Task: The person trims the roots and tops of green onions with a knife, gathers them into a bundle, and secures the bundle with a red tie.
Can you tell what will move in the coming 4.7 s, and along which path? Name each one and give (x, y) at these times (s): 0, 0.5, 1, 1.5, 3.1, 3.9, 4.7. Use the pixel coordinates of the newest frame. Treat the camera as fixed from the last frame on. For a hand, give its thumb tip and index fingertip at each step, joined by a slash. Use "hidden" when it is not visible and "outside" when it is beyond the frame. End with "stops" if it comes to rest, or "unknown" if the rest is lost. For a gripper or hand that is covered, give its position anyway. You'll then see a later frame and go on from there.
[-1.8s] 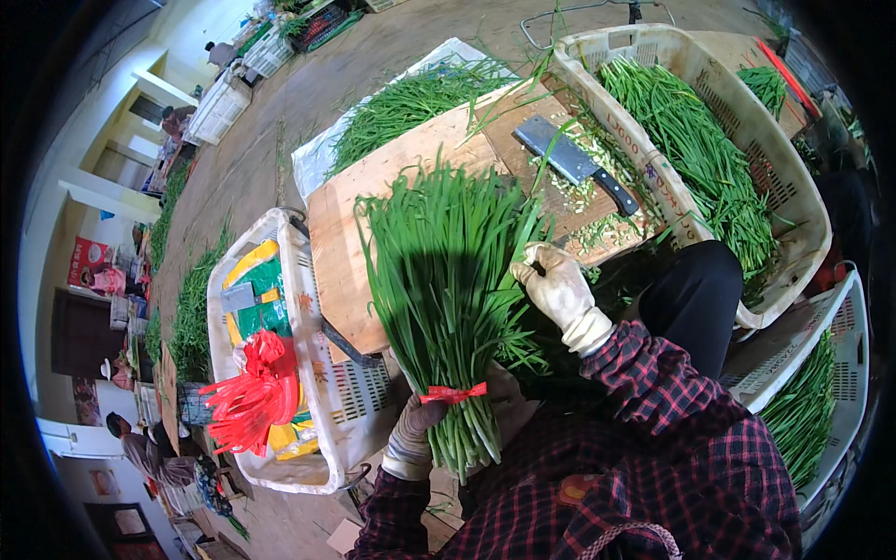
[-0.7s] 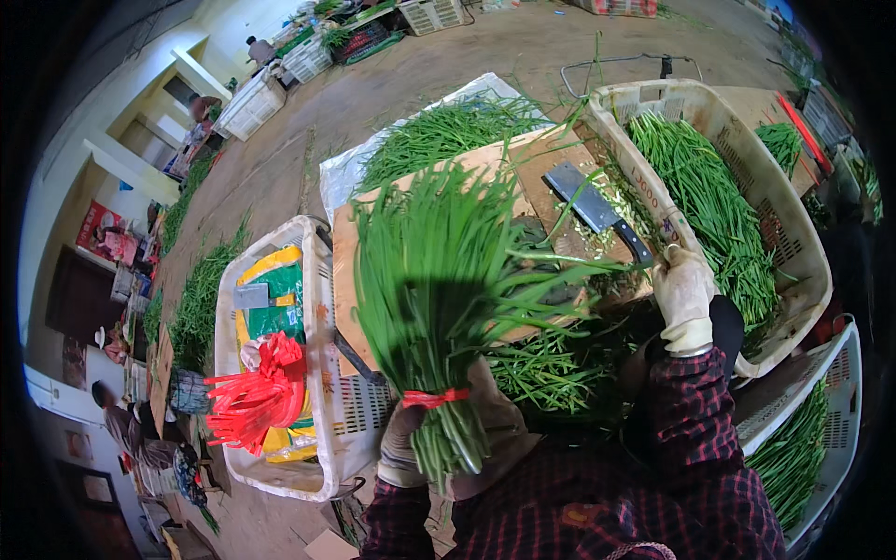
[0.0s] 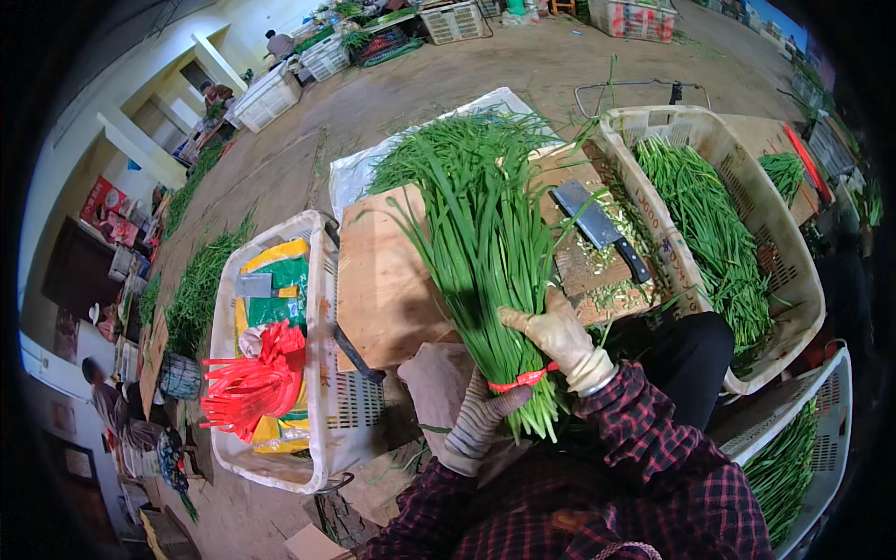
green onion bundle with red tie: (493, 280) (515, 288) (492, 289) (517, 300) (457, 314) (473, 290) (478, 269)
left hand: (526, 389)/(500, 339) (521, 329)/(518, 298) (511, 326)/(498, 301) (529, 340)/(516, 311) (461, 326)/(463, 313) (491, 321)/(523, 321) (551, 287)/(536, 231)
right hand: (503, 319)/(519, 289) (536, 308)/(550, 296) (543, 323)/(545, 297) (538, 329)/(553, 322) (574, 319)/(575, 316) (579, 283)/(563, 246) (622, 258)/(628, 254)

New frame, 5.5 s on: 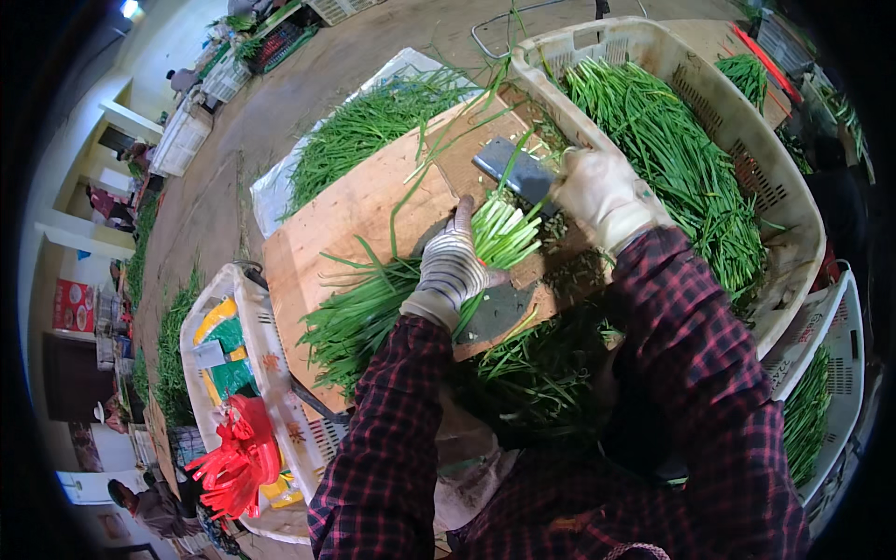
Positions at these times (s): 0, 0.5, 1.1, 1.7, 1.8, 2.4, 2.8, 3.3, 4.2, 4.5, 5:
green onion bundle with red tie: (410, 287) (414, 277) (409, 292) (401, 292) (406, 288) (419, 286) (402, 287) (415, 277) (435, 262) stops
cleaver with black handle: (532, 179) (532, 179) (532, 179) (532, 179) (532, 179) (532, 179) (532, 179) (546, 180) (570, 207) (572, 216) (558, 217)
left hand: (507, 277)/(469, 195) (503, 275)/(465, 197) (495, 283)/(454, 209) (448, 284)/(438, 270) (443, 289)/(436, 276) (450, 246)/(448, 234) (457, 258)/(448, 261) (485, 258)/(452, 205) (534, 253)/(491, 192) (533, 249)/(494, 196) (532, 251)/(495, 207)
right hand: (568, 175)/(578, 173) (763, 260)/(758, 244) (519, 221)/(530, 217) (502, 254)/(505, 233) (507, 243)/(514, 233) (466, 263)/(487, 260) (486, 240)/(498, 237) (593, 208)/(598, 203) (603, 272)/(609, 259) (607, 278)/(611, 271) (583, 262)/(591, 258)

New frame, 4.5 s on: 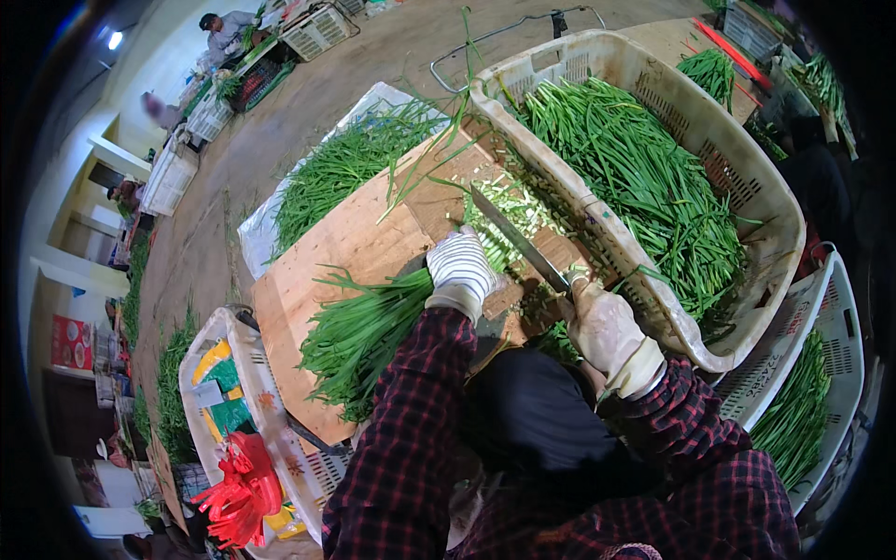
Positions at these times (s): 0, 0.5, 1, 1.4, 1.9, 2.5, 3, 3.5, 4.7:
green onion bundle with red tie: (409, 301) (411, 304) (404, 300) (390, 308) (426, 318) (444, 337) (444, 366) (493, 383) (772, 488)
cleaver with black handle: (529, 249) (521, 251) (488, 233) (500, 222) (507, 232) stops
left hand: (502, 281)/(461, 233) (501, 283)/(463, 244) (494, 280)/(454, 236) (460, 313)/(433, 260) (428, 405)/(414, 374) (454, 389)/(492, 374) (447, 407)/(491, 398) (464, 415)/(492, 383) (612, 335)/(613, 311)
right hand: (572, 303)/(576, 296) (549, 289)/(557, 284) (529, 277)/(533, 273) (527, 228)/(541, 202) (502, 367)/(463, 377) (504, 396)/(501, 389) (499, 435)/(514, 384) (492, 449)/(484, 411) (754, 507)/(777, 505)

